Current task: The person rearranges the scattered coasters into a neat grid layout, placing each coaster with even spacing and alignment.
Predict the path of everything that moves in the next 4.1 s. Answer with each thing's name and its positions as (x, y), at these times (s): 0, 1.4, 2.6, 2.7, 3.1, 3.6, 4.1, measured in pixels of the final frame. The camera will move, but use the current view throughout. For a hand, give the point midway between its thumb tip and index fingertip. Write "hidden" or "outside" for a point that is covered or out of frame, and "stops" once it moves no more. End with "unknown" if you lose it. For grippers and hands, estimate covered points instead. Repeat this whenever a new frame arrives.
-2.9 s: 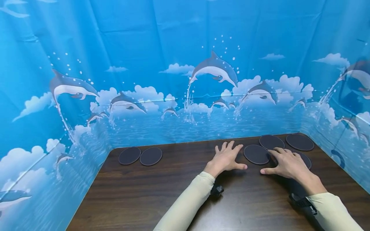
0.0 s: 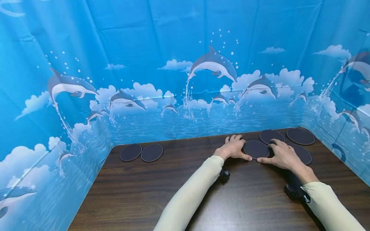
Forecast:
round dark gray coaster: (256, 150) (250, 149) (233, 153) (231, 154) (226, 157) (221, 161) (215, 167)
left hand: (245, 150) (238, 151) (221, 156) (220, 157) (214, 160) (209, 165) (202, 169)
right hand: (259, 153) (254, 152) (236, 155) (235, 157) (230, 160) (224, 164) (218, 166)

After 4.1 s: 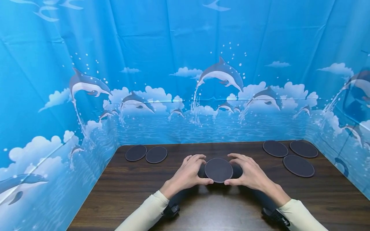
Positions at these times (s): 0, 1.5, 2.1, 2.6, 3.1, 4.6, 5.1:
round dark gray coaster: (219, 170) (202, 177) (200, 181) (200, 184) stops
left hand: (206, 172) (188, 181) (186, 184) (186, 186) (187, 187) (185, 187) (183, 179)
right hand: (221, 170) (205, 180) (203, 184) (203, 187) (204, 187) (205, 183) (205, 182)

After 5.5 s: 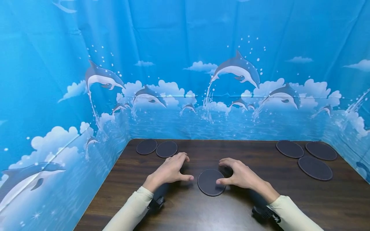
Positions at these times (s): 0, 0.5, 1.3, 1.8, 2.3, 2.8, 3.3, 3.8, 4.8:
left hand: (187, 169) (179, 160) (170, 156) (164, 153) (159, 152) (157, 151) (156, 149) (158, 151) (160, 151)
right hand: (213, 172) (203, 160) (193, 153) (182, 151) (180, 150) (175, 149) stops

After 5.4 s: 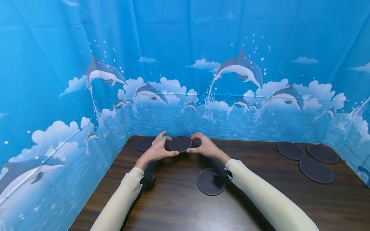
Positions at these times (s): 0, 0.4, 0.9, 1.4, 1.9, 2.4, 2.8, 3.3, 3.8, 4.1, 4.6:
round dark gray coaster: (180, 144) (194, 144) (211, 148) (221, 153) (233, 161) (239, 168) (242, 172) (243, 177) (242, 180) stops
left hand: (171, 146) (185, 146) (200, 150) (209, 153) (217, 161) (223, 167) unknown
right hand: (184, 144) (199, 146) (216, 150) (225, 155) (237, 163) (244, 170) (247, 176) (248, 180) (248, 183) stops

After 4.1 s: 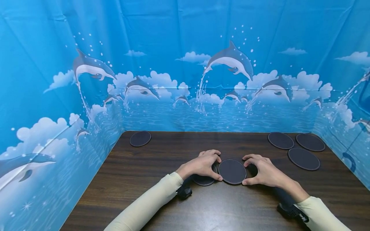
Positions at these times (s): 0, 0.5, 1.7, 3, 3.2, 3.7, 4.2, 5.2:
left hand: (218, 171) (217, 171) (206, 158) (163, 143) (157, 140) (141, 138) (131, 142) (138, 142)
right hand: (238, 175) (239, 176) (239, 169) (202, 144) (196, 143) (183, 143) (171, 144) (161, 149)

